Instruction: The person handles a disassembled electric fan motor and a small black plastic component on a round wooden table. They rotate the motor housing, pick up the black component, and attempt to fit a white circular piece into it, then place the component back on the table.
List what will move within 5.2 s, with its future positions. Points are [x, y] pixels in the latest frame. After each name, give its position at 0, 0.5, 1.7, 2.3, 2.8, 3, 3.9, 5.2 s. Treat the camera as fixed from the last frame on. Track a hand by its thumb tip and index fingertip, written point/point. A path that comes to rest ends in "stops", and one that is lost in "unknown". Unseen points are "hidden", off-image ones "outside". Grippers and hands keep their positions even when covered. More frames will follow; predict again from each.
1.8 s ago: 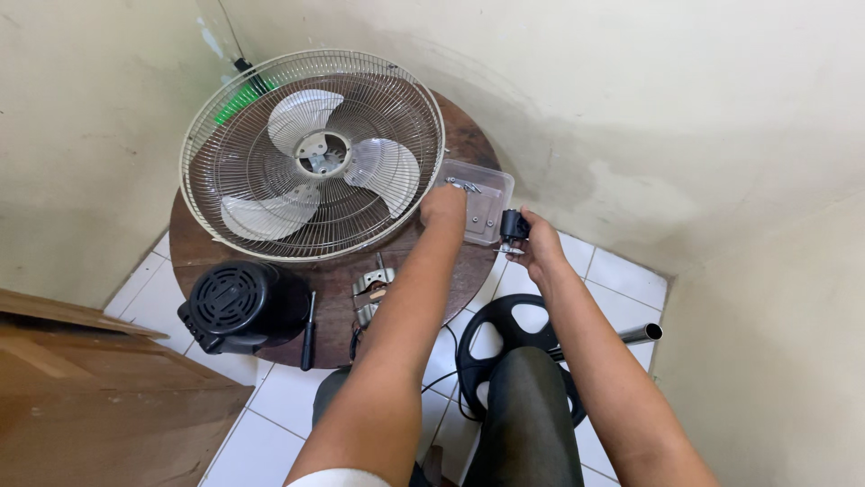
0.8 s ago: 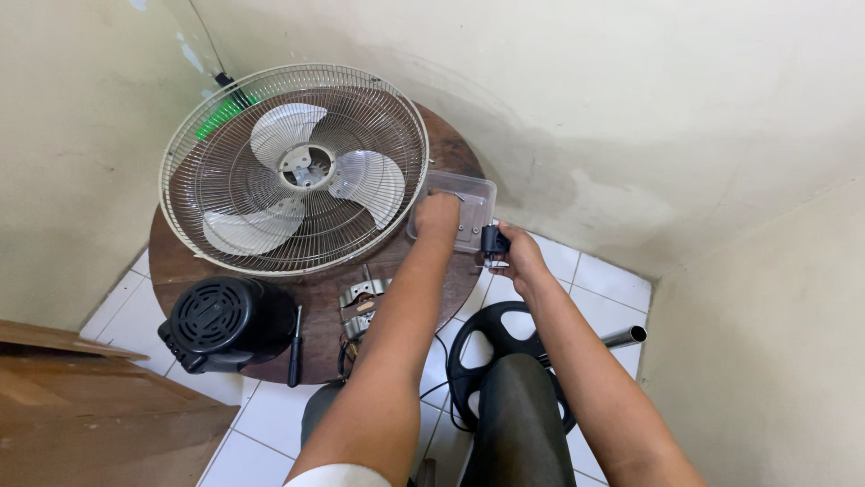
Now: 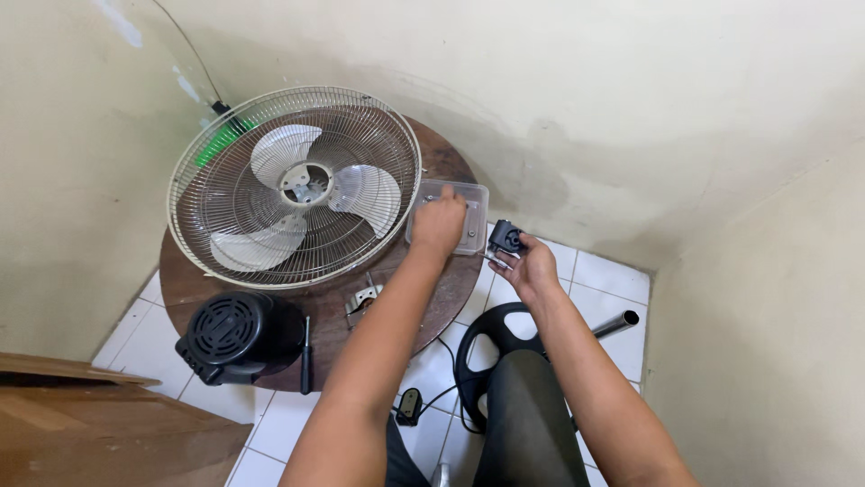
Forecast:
black plastic fan neck joint: [507, 238] [520, 258] [524, 318] [521, 317] [517, 319] [515, 320] [508, 316] [507, 315]
round silvery-white disc: hidden [468, 237] [501, 331] [500, 329] [493, 331] [489, 335] [487, 326] [485, 322]
left hand: [453, 209]/[452, 206] [456, 257]/[465, 231] [493, 330]/[489, 317] [494, 331]/[480, 321] [484, 338]/[483, 322] [486, 340]/[487, 325] [470, 332]/[466, 322] [476, 327]/[473, 297]
right hand: [522, 235]/[510, 233] [556, 249]/[514, 240] [536, 321]/[513, 302] [531, 325]/[504, 305] [509, 332]/[499, 313] [505, 331]/[494, 314] [481, 337]/[485, 310] [495, 325]/[490, 305]

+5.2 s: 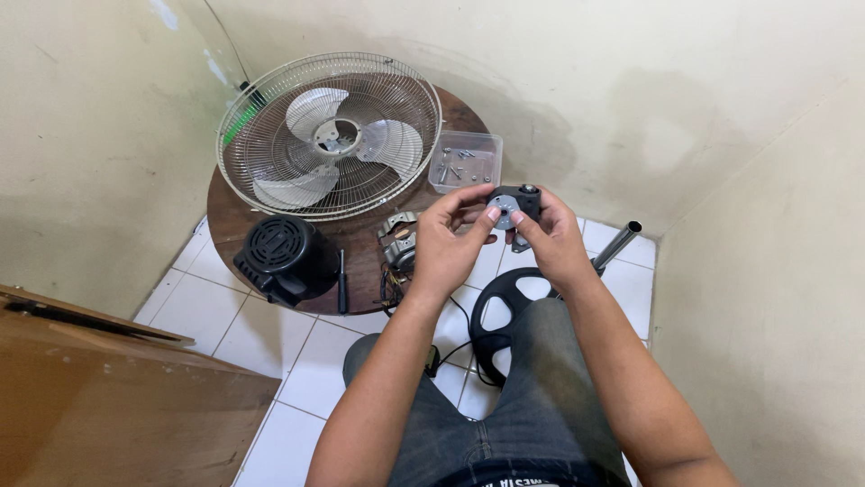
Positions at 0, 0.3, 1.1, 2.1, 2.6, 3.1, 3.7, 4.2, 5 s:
black plastic fan neck joint: [523, 206] [523, 205] [517, 206] [522, 203] [522, 205] [521, 206] [528, 200] [522, 188] [509, 182]
round silvery-white disc: [504, 211] [505, 214] [490, 200] [500, 202] [503, 204] [502, 207] [509, 198] [507, 187] [494, 181]
left hand: [497, 211]/[493, 189] [499, 215]/[495, 189] [482, 213]/[479, 208] [484, 231]/[495, 215] [492, 206]/[490, 186] [492, 208]/[490, 187] [465, 191]/[471, 185] [451, 169]/[453, 161] [452, 173]/[453, 174]
right hand: [513, 213]/[508, 201] [514, 214]/[509, 200] [524, 196]/[505, 200] [517, 204]/[500, 195] [516, 208]/[501, 197] [506, 214]/[500, 191] [513, 200]/[510, 195] [508, 187]/[509, 193] [495, 180]/[495, 186]

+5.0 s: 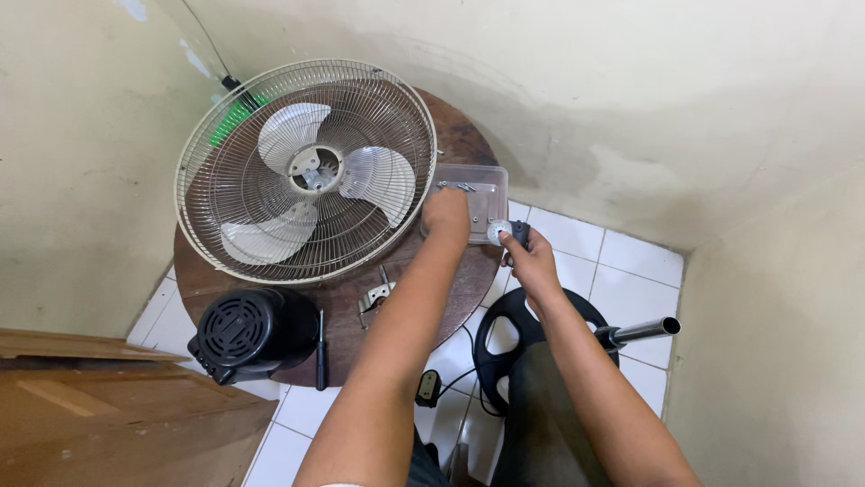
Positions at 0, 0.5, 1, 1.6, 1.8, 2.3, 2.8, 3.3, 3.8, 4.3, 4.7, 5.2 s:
black plastic fan neck joint: [518, 235] [521, 234] [527, 230] [502, 274] [496, 316] [480, 391] [476, 374] [480, 383] [487, 368] [500, 369] [455, 365] [444, 332]
round silvery-white disc: [500, 233] [501, 230] [510, 223] [478, 274] [472, 317] [451, 393] [450, 384] [461, 393] [462, 374] hidden hidden hidden
metal bolt: hidden hidden [487, 205] [468, 319] [463, 370] [449, 416] [450, 406] [464, 392] hidden hidden hidden [462, 325]
left hand: [453, 206]/[455, 206] [452, 206]/[453, 205] [485, 208]/[481, 202] [461, 329]/[460, 313] [465, 383]/[458, 366] [449, 425]/[441, 405] [460, 416]/[429, 374] [466, 410]/[452, 353] [462, 378]/[454, 334] [487, 404]/[470, 361] [480, 381]/[444, 338] [459, 358]/[436, 323]
right hand: [501, 234]/[501, 237] [504, 232]/[504, 235] [510, 228]/[513, 226] [482, 288]/[493, 251] [475, 330]/[491, 291] [459, 399]/[476, 368] [462, 394]/[470, 352] [469, 414]/[467, 365] [469, 392]/[477, 355] [483, 380]/[509, 350] [462, 405]/[472, 361] [485, 356]/[475, 328]

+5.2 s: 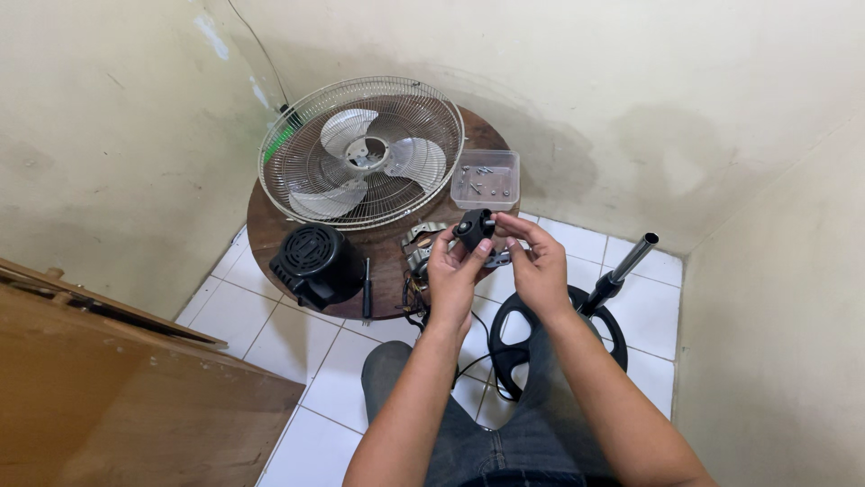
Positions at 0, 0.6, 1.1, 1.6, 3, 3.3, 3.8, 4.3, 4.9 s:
black plastic fan neck joint: [474, 229] [465, 203] [476, 176] [471, 175] [506, 253] [511, 259] [505, 265] stops
metal bolt: [488, 222] [476, 196] [486, 171] [481, 168] [494, 242] [497, 248] [491, 254] stops
left hand: [486, 244]/[468, 227] [478, 212]/[457, 202] [488, 186]/[465, 178] [484, 182]/[461, 174] [524, 275]/[492, 241] [527, 284]/[496, 251] [527, 286]/[490, 257] stops
right hand: [506, 239]/[499, 213] [529, 205]/[522, 193] [508, 198]/[508, 198] [506, 201]/[509, 197] [531, 247]/[526, 232] [535, 256]/[532, 240] [532, 254]/[527, 239] stops

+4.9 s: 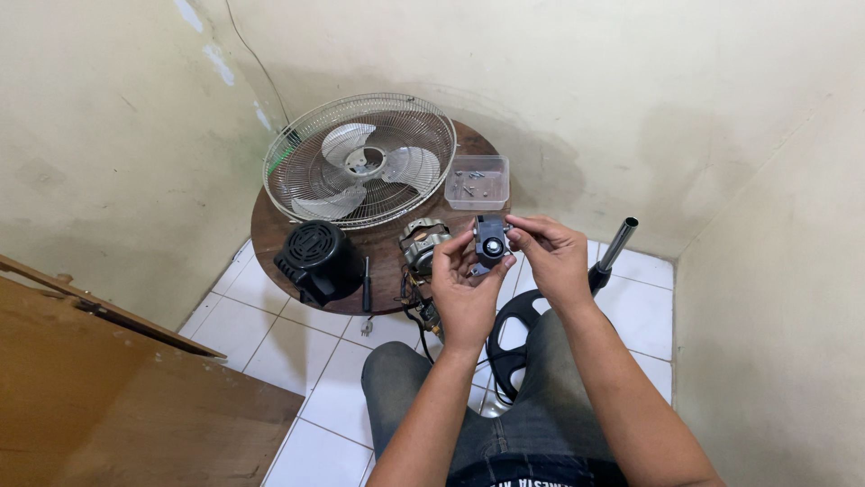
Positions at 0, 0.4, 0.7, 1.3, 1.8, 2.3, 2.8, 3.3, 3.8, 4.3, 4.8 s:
black plastic fan neck joint: [491, 239] [489, 237] [490, 236] [491, 235] [515, 218] [567, 216] [592, 216] [588, 216] [580, 218] stops
metal bolt: [476, 231] [474, 229] [475, 230] [476, 227] [500, 210] [552, 207] [577, 208] [573, 208] [565, 210] stops
small metal nut: [508, 229] [508, 228] [507, 227] [510, 225] [533, 210] [586, 208] [612, 210] [607, 212] [599, 213] stops
left hand: [512, 259]/[475, 233] [509, 258]/[473, 231] [511, 258]/[473, 231] [514, 256]/[476, 230] [536, 241]/[500, 213] [570, 244]/[549, 213] [591, 243]/[575, 214] [589, 243]/[572, 214] [582, 243]/[563, 213] stops
right hand: [512, 234]/[510, 218] [512, 233]/[507, 217] [515, 232]/[509, 215] [514, 231]/[510, 217] [536, 220]/[535, 198] [590, 213]/[586, 199] [616, 218]/[614, 200] [612, 216]/[607, 202] [601, 223]/[597, 203] [599, 219]/[600, 198] [594, 221]/[594, 202]

